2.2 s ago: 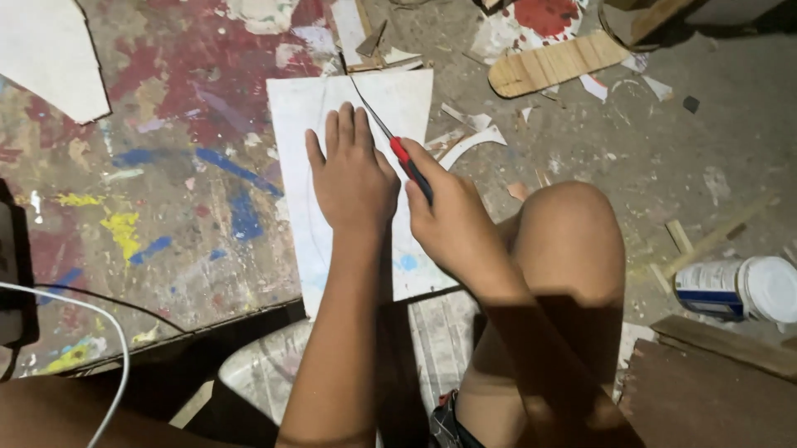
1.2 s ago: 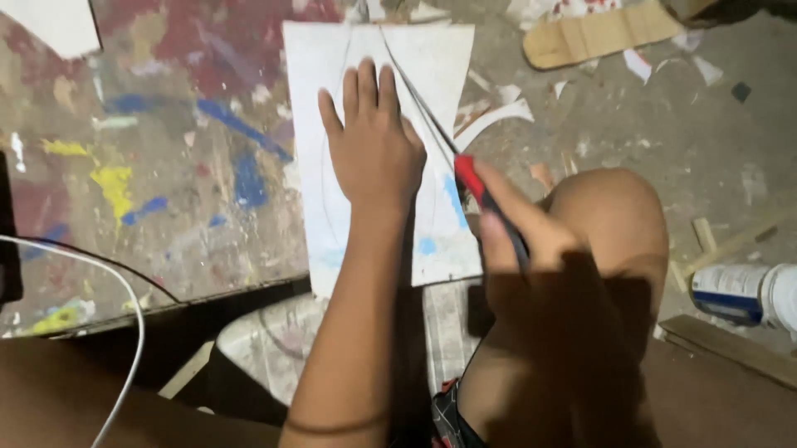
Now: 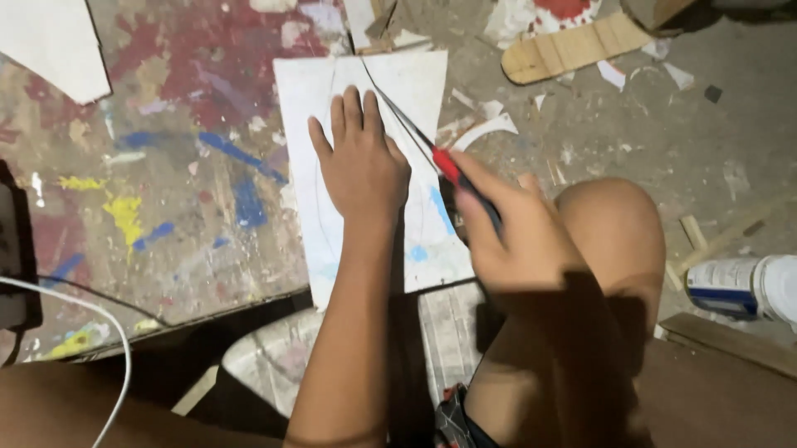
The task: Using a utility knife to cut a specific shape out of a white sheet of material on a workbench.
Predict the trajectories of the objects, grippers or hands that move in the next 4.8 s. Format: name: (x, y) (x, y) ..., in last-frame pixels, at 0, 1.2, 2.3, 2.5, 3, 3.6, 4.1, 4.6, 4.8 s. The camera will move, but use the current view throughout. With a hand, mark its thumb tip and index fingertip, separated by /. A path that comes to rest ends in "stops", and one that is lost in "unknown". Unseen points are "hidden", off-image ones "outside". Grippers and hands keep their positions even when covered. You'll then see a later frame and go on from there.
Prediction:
red and black folding saw: (443, 159) (385, 71) (485, 188) (492, 210) (473, 202) (377, 55) (483, 198) (456, 188) (410, 125)
right hand: (459, 193)/(443, 149) (400, 89)/(393, 63) (521, 232)/(498, 181) (530, 264)/(502, 211) (506, 245)/(480, 193) (386, 79)/(379, 50) (509, 248)/(487, 191) (484, 232)/(466, 178) (418, 146)/(406, 114)

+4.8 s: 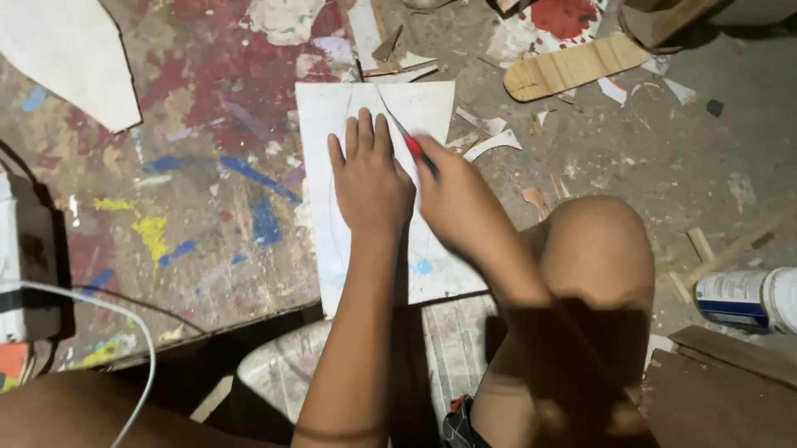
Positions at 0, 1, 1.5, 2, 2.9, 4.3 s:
red and black folding saw: (412, 144) (472, 240) (465, 188) (477, 216) (443, 179) (468, 200)
white board with blue paint smudges: (380, 195) (381, 192) (385, 183) (383, 185) (380, 189) (382, 179)
right hand: (420, 164)/(408, 135) (499, 290)/(477, 235) (503, 261)/(493, 257) (457, 218)/(439, 174) (468, 225)/(454, 176) (436, 200)/(423, 164)

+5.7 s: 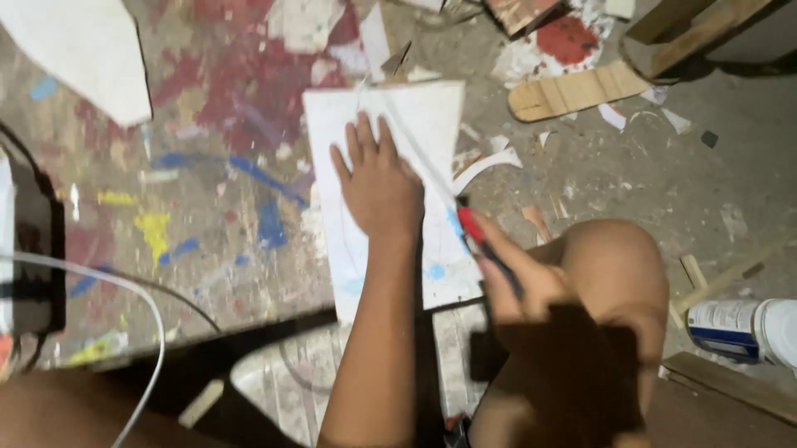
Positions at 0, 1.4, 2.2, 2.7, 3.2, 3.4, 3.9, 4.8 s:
red and black folding saw: (466, 218) (457, 200) (444, 162) (439, 176) stops
white board with blue paint smudges: (391, 199) (391, 198) (403, 211) (396, 234) stops
left hand: (396, 154)/(380, 116) (392, 147)/(381, 112) (380, 188)/(383, 164) (335, 252)/(326, 202) (347, 251)/(330, 196) stops
right hand: (474, 246)/(460, 198) (459, 215)/(449, 179) (449, 196)/(448, 161) (457, 207)/(455, 169) (457, 214)/(456, 174) stops

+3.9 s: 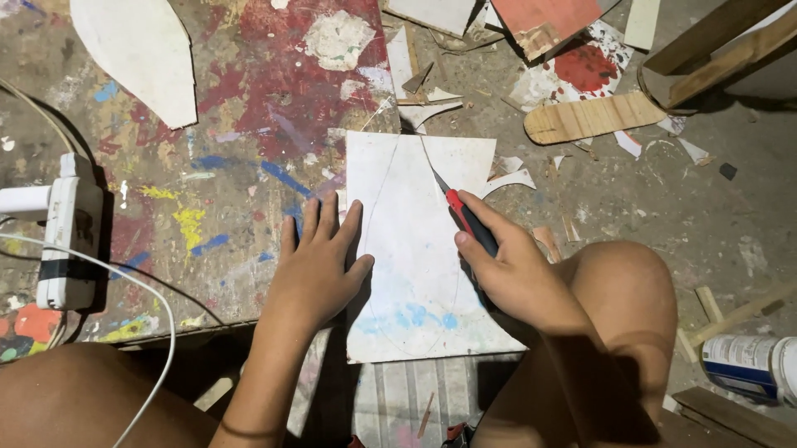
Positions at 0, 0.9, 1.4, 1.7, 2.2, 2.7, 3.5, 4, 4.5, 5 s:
red and black folding saw: (453, 198) (453, 197) (454, 197) (453, 197) (453, 197) (453, 198) (454, 198) (459, 203) (476, 201) (535, 181)
white board with blue paint smudges: (416, 246) (416, 245) (416, 244) (416, 244) (416, 245) (416, 245) (416, 244) (418, 250) (423, 246) (447, 209)
right hand: (472, 229)/(471, 192) (471, 231)/(470, 192) (470, 235)/(467, 194) (470, 233)/(466, 192) (469, 234)/(464, 192) (469, 236)/(464, 193) (468, 238)/(461, 194) (471, 241)/(487, 185) (488, 228)/(506, 177) (564, 204)/(557, 174)

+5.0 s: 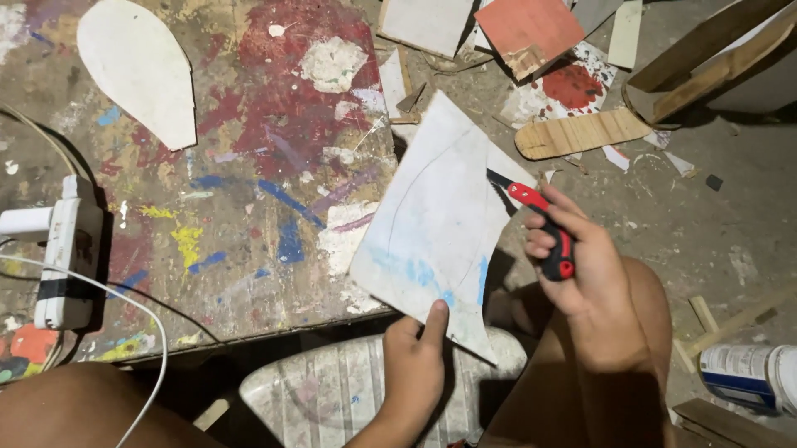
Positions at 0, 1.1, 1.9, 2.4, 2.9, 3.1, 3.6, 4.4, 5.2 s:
red and black folding saw: (521, 193) (477, 193) (588, 146) (572, 132) (579, 132) (563, 136) (466, 207) (460, 244) (453, 248)
white board with blue paint smudges: (438, 221) (358, 169) (378, 199) (392, 221) (394, 273) (391, 260) (383, 284) (362, 284) (353, 277)
left hand: (440, 304)/(417, 351) (280, 216)/(286, 227) unknown
right hand: (549, 214)/(542, 187) (478, 223)/(489, 223) (561, 154)/(568, 163) (563, 156)/(571, 169) (577, 165)/(585, 165) (562, 170)/(573, 168) (474, 245)/(489, 235) (442, 287)/(447, 286) (459, 274)/(452, 291)

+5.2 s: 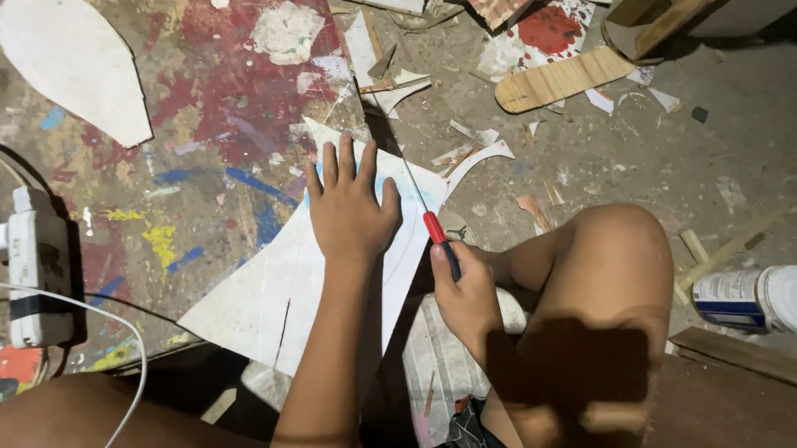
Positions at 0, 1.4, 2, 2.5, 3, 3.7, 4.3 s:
red and black folding saw: (431, 221) (433, 218) (428, 199) (425, 195) (437, 204) (429, 191) (515, 169)
right hand: (439, 248)/(435, 265) (439, 242)/(444, 264) (438, 215)/(446, 246) (437, 207)/(443, 242) (447, 215)/(455, 248) (432, 201)/(438, 246) (530, 193)/(517, 223)

